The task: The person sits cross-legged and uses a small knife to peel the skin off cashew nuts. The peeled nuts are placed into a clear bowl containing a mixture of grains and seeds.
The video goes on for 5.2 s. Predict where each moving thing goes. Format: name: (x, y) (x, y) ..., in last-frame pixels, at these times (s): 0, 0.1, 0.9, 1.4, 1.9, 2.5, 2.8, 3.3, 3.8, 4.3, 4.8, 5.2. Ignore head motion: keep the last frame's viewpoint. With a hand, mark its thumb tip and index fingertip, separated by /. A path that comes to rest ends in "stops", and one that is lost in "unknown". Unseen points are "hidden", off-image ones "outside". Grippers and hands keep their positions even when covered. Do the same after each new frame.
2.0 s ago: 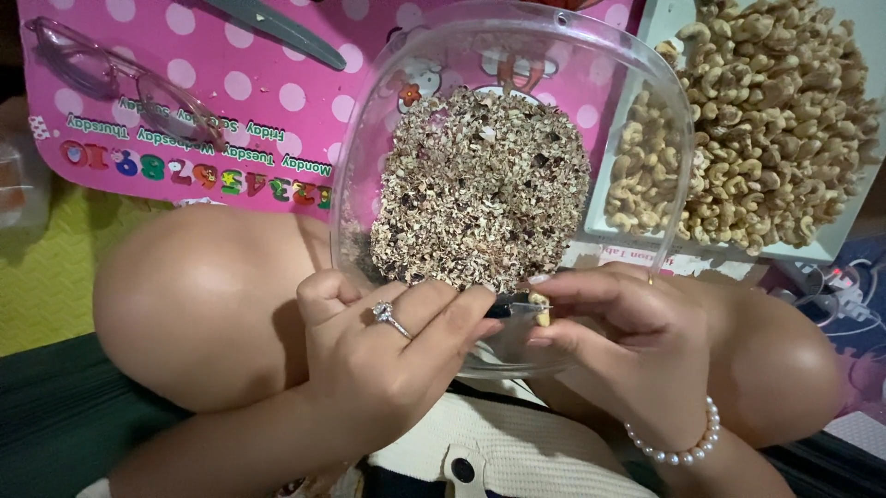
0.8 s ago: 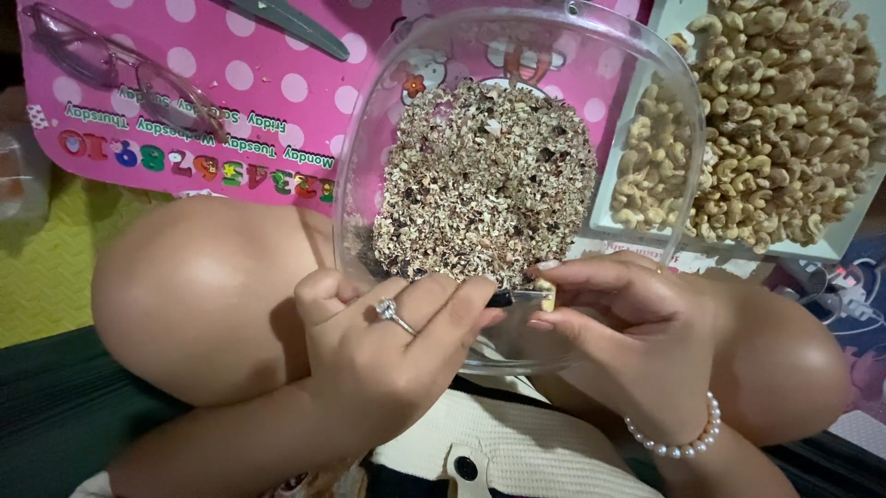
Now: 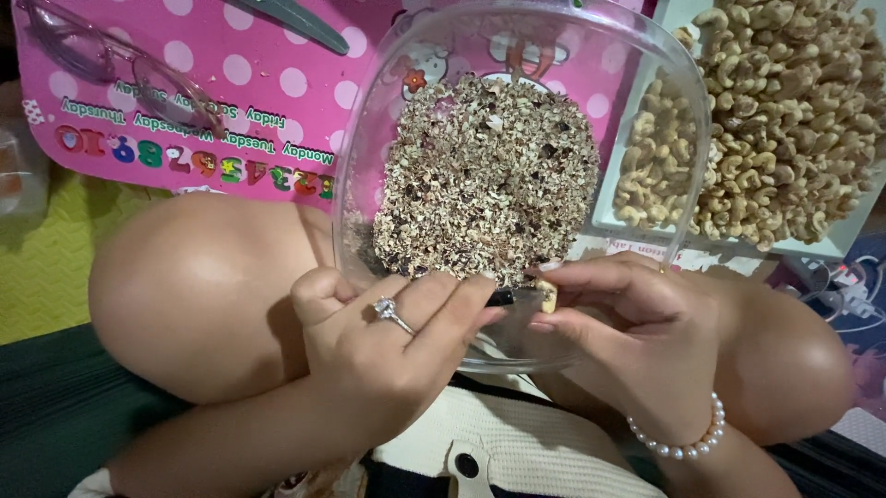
small black-handled knife: (501, 296) (498, 296) (491, 300) (457, 306) (433, 298) (441, 309) (448, 310) (511, 343) (535, 341) (526, 345) (532, 351) (526, 337)
cashew nut with brown skin: hidden hidden hidden hidden hidden hidden hidden (600, 311) (592, 340) (585, 340) (582, 343) (575, 333)
left hand: (508, 305)/(490, 283) (499, 304)/(486, 283) (488, 303)/(484, 290) (458, 314)/(467, 290) (444, 315)/(454, 291) (461, 325)/(466, 300) (460, 323)/(471, 300) (515, 351)/(520, 327) (527, 344)/(531, 320) (521, 341)/(513, 328) (527, 349)/(516, 327) (524, 335)/(510, 317)
right hand: (545, 323)/(554, 273) (547, 322)/(556, 274) (555, 317)/(565, 268) (526, 322)/(528, 292) outside (792, 102)/(819, 70) outside (615, 303)/(622, 268) (580, 368)/(594, 317) (567, 356)/(588, 317) (558, 351)/(587, 315) (554, 342)/(583, 309)

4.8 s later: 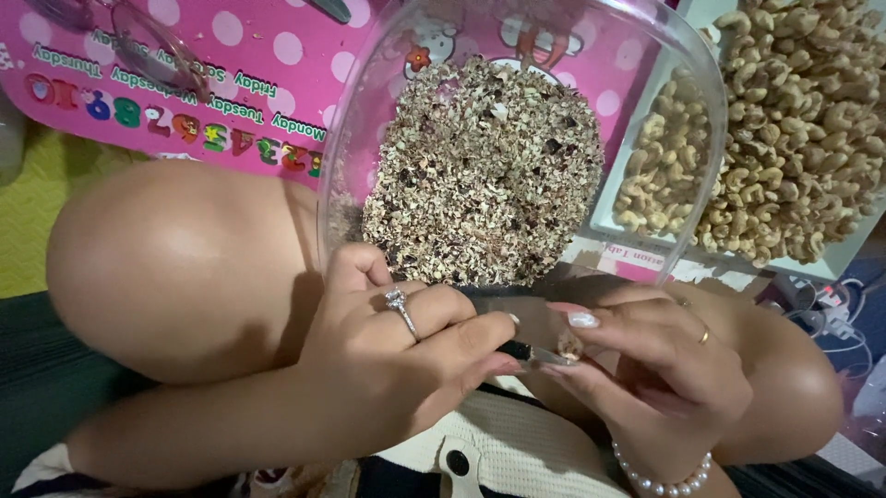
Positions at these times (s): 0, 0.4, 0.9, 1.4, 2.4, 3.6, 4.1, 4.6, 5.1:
small black-handled knife: (518, 350) (512, 335) (508, 335) (512, 322) (511, 313) (516, 335) (515, 321) (512, 325) (513, 312)
cashew nut with brown skin: (569, 346) (563, 334) (560, 333) (563, 329) (567, 327) (567, 331) (568, 327) (565, 321) (566, 317)
left hand: (513, 348)/(503, 324) (511, 333)/(498, 314) (505, 332)/(490, 324) (529, 323)/(495, 300) (511, 307)/(494, 291) (518, 337)/(501, 316) (520, 315)/(497, 307) (511, 317)/(499, 310) (513, 311)/(499, 294)
right hand: (544, 352)/(577, 317) (541, 342)/(573, 310) (539, 345)/(566, 307) (536, 341)/(573, 298) (537, 348)/(573, 300) (540, 348)/(561, 301) (537, 333)/(558, 296) (539, 336)/(557, 289) (538, 330)/(561, 286)

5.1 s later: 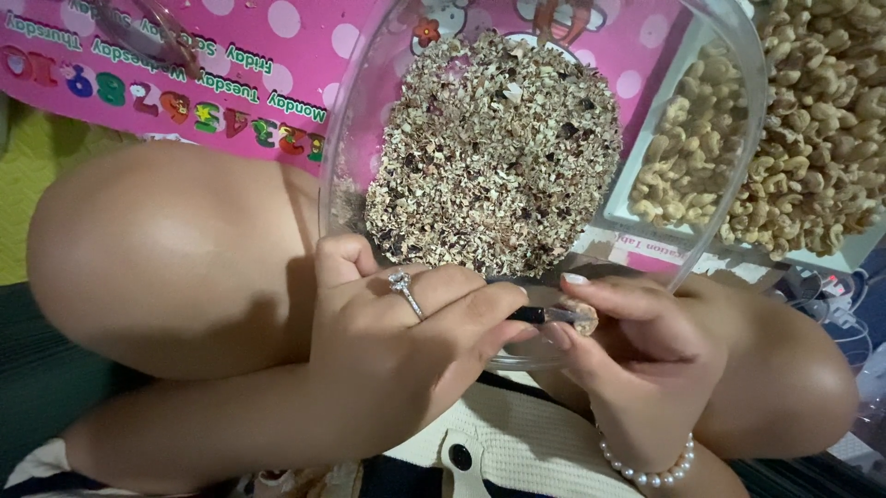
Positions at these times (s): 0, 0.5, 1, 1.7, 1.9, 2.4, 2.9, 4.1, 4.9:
small black-handled knife: (530, 314) (529, 330) (529, 329) (530, 332) (529, 327) (526, 321) (531, 336) (525, 328) (527, 329)
left hand: (530, 313)/(516, 295) (525, 325)/(517, 309) (533, 326)/(517, 309) (532, 331)/(518, 311) (538, 326)/(515, 302) (526, 312)/(517, 293) (532, 340)/(520, 308) stops
right hand: (552, 329)/(578, 284) (559, 342)/(584, 280) (560, 343)/(577, 290) (560, 341)/(581, 293) (563, 336)/(584, 288) (559, 324)/(593, 283) (563, 344)/(592, 286) (558, 352)/(565, 290) (570, 333)/(607, 325)

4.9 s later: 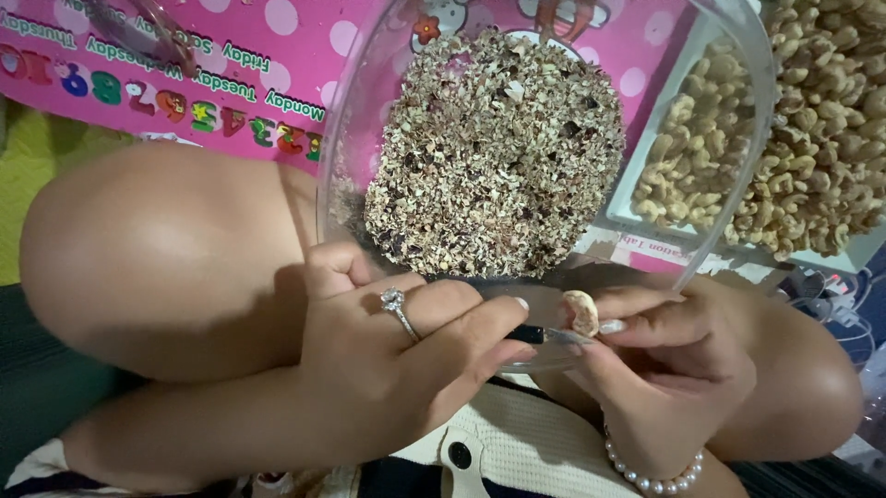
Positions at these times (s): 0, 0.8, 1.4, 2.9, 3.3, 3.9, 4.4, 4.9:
small black-handled knife: (530, 333) (527, 305) (526, 324) (519, 297) (519, 310) (512, 291) (609, 370) (643, 362)
cashew nut with brown skin: (581, 311) (554, 328) (573, 312) (546, 316) (559, 306) (555, 325) (609, 332) (676, 345)
left hand: (534, 339)/(515, 308) (533, 305)/(508, 288) (529, 325)/(507, 300) (528, 293)/(498, 284) (528, 311)/(503, 290) (516, 297)/(493, 285) (598, 388)/(578, 353) (634, 376)/(634, 341)
right hand: (573, 336)/(611, 329) (543, 350)/(576, 345) (557, 340)/(598, 342) (528, 330)/(560, 349) (545, 325)/(576, 343) (551, 349)/(584, 355) (610, 355)/(601, 300) (664, 377)/(660, 319)

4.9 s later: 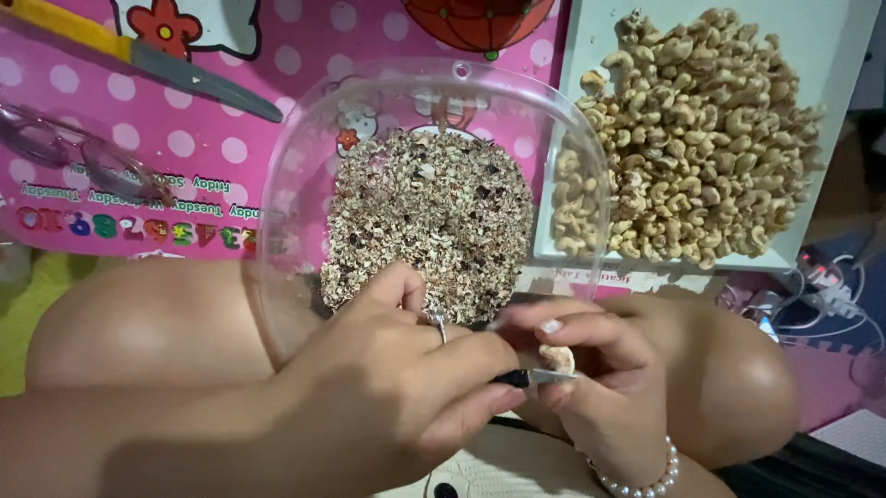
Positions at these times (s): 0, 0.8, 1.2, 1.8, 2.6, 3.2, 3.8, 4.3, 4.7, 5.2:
small black-handled knife: (518, 378) (508, 370) (506, 352) (505, 367) (510, 356) (496, 344) (475, 344) (476, 355) stops
cashew nut with brown skin: (558, 360) (553, 353) (549, 353) (555, 350) (570, 342) (563, 331) (523, 341) (534, 343) stops
left hand: (514, 391)/(507, 362) (499, 376)/(485, 354) (492, 363)/(482, 343) (494, 379)/(472, 366) (497, 371)/(484, 359) (487, 365)/(473, 362) (474, 352)/(451, 344) (483, 347)/(450, 340) (486, 352)/(451, 334) (487, 347)/(452, 325)
right hand: (549, 389)/(546, 339) (545, 378)/(545, 332) (542, 373)/(550, 330) (541, 377)/(550, 324) (548, 359)/(571, 321) (538, 349)/(572, 286) (516, 365)/(517, 320) (532, 368)/(521, 324) (530, 367)/(530, 332) (526, 365)/(540, 337)

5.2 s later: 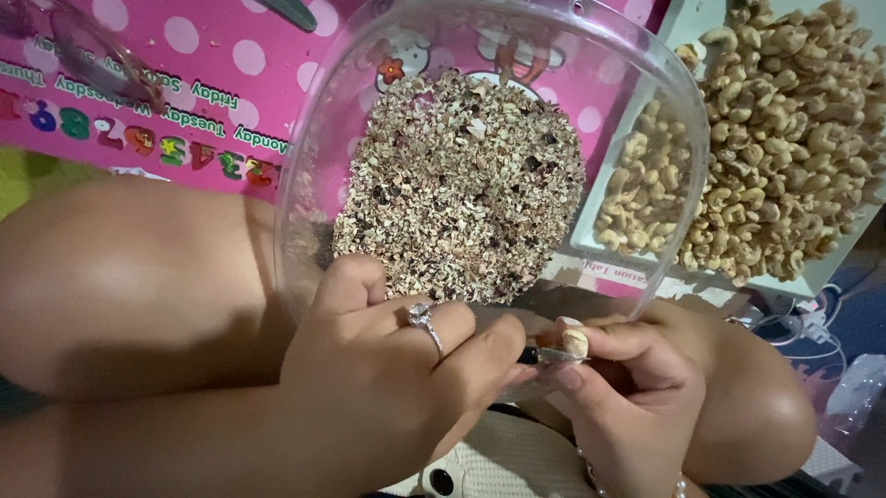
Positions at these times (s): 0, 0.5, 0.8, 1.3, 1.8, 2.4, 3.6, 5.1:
small black-handled knife: (530, 356) (527, 340) (526, 355) (521, 332) (532, 365) (528, 363) (527, 354) (525, 339)
left hand: (547, 354)/(510, 322) (537, 347)/(506, 310) (534, 364)/(512, 312) (531, 344)/(504, 299) (532, 370)/(495, 353) (530, 364)/(493, 343) (530, 352)/(500, 329) (522, 343)/(488, 334)

